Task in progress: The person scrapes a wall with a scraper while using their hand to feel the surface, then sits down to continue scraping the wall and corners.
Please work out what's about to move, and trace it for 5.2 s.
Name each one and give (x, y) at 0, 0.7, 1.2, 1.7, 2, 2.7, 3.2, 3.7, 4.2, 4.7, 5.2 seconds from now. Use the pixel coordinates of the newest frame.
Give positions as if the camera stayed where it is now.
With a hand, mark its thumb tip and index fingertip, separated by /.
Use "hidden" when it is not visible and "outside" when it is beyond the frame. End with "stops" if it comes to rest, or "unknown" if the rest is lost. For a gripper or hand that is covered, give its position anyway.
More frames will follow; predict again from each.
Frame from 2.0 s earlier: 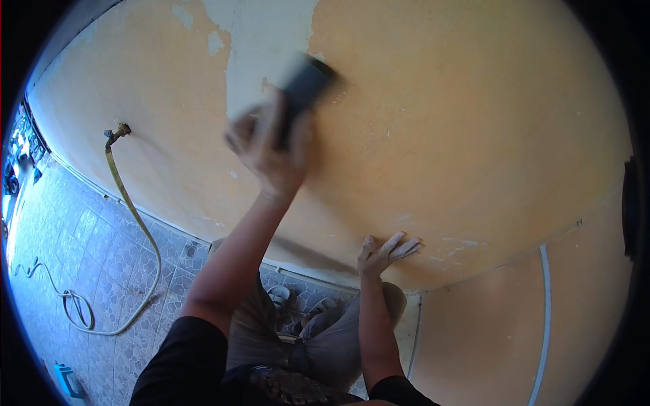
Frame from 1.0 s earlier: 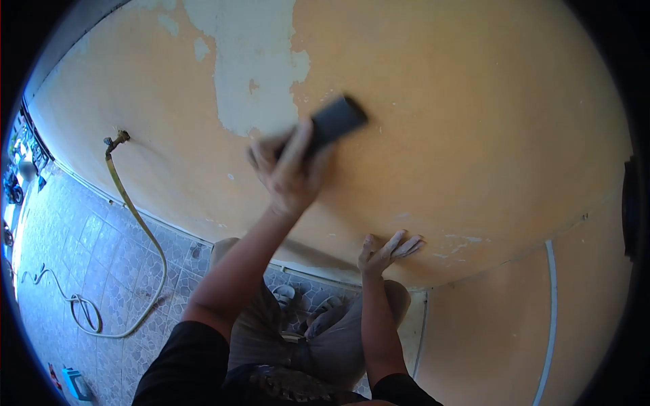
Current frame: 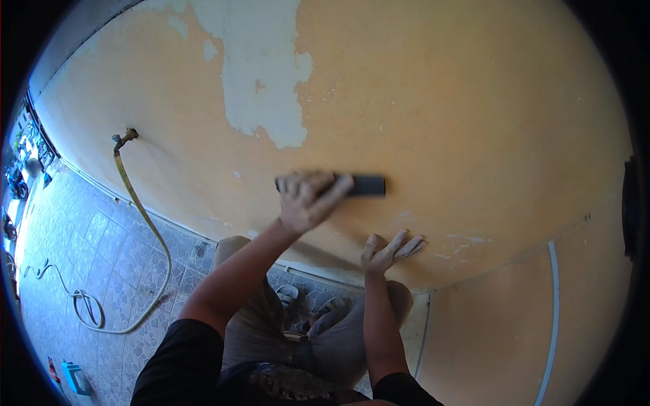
black sandpaper-wrapped sanding block: (333, 186) (325, 201) (324, 191) (316, 178) (322, 182) (327, 191) (327, 201) (331, 184) (342, 156) (326, 129) (325, 104)
left hand: (331, 184)/(338, 168) (323, 208)/(340, 193) (325, 200)/(334, 180) (315, 189)/(317, 167) (323, 187)/(327, 171) (327, 197)/(334, 176) (331, 209)/(342, 191) (332, 192)/(337, 175) (339, 174)/(347, 148) (335, 151)/(326, 123) (338, 138)/(325, 104)

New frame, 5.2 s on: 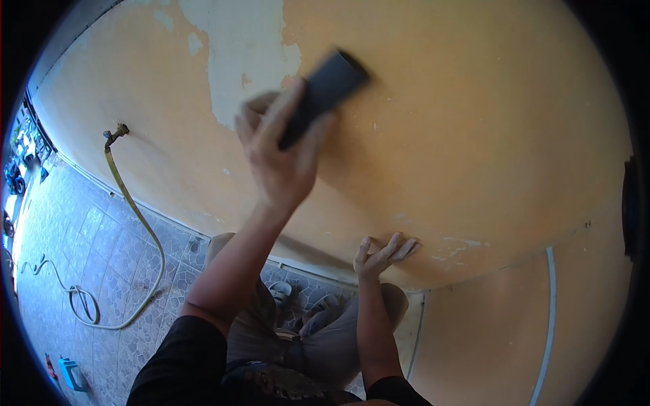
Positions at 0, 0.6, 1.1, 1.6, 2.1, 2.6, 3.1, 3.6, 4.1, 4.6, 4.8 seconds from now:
black sandpaper-wrapped sanding block: (316, 98) (315, 94) (330, 120) (346, 167) (351, 163) (354, 186) (349, 194) (343, 196) (343, 186) (336, 173) (329, 123)
left hand: (330, 136)/(315, 98) (327, 134)/(319, 105) (328, 140)/(324, 114) (341, 170)/(347, 149) (347, 167)/(359, 145) (354, 188)/(376, 170) (350, 193)/(369, 175) (345, 195)/(366, 179) (340, 188)/(364, 172) (334, 182)/(350, 161) (333, 148)/(328, 119)

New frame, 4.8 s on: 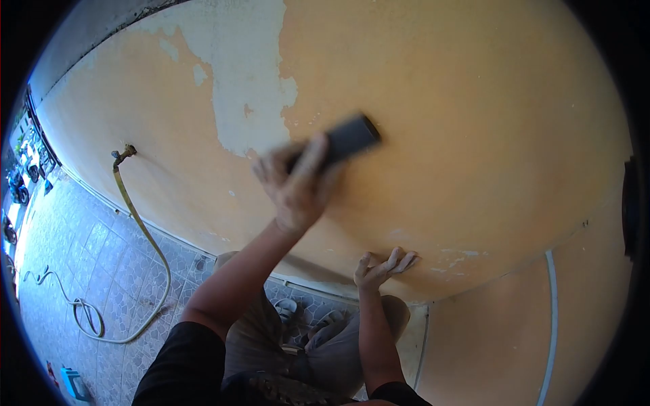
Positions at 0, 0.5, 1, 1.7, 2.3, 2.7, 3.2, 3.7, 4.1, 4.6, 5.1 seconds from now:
black sandpaper-wrapped sanding block: (327, 147) (342, 140) (334, 137) (331, 172) (302, 301) (295, 298) (312, 289) (315, 285) stops
left hand: (331, 170)/(325, 144) (341, 162)/(339, 134) (334, 161)/(326, 133) (335, 188)/(333, 163) (307, 290)/(310, 296) (304, 281)/(308, 295) (304, 277)/(313, 290) (302, 288)/(314, 284) (292, 284)/(315, 276) stops

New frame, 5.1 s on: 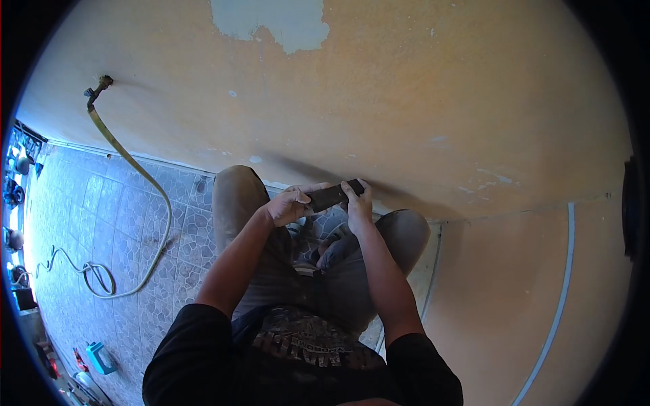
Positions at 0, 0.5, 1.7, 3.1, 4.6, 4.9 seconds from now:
black sandpaper-wrapped sanding block: (333, 196) (333, 196) (329, 202) (324, 193) (353, 155) (444, 182)
left hand: (308, 199)/(329, 186) (310, 205)/(327, 188) (321, 202)/(329, 203) (314, 191)/(322, 186) (285, 145)/(242, 111) (290, 156)/(247, 115)
right hand: (344, 181)/(356, 179) (346, 181)/(357, 179) (347, 186)/(345, 180) (333, 199)/(341, 173) (357, 163)/(382, 153) (426, 170)/(445, 179)

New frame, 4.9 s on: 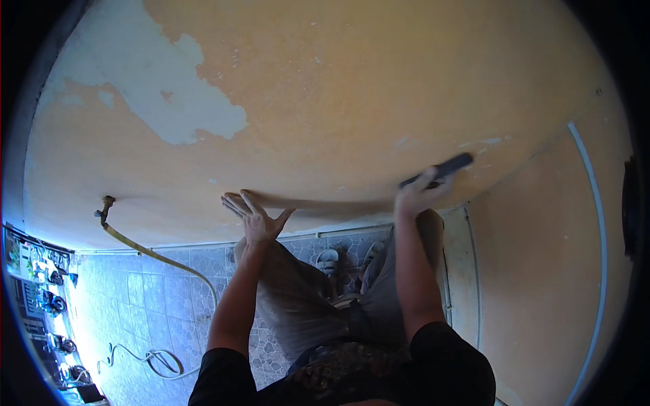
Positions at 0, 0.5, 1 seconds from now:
left hand: (291, 208)/(237, 189) (287, 205)/(237, 187) (333, 187)/(272, 176)

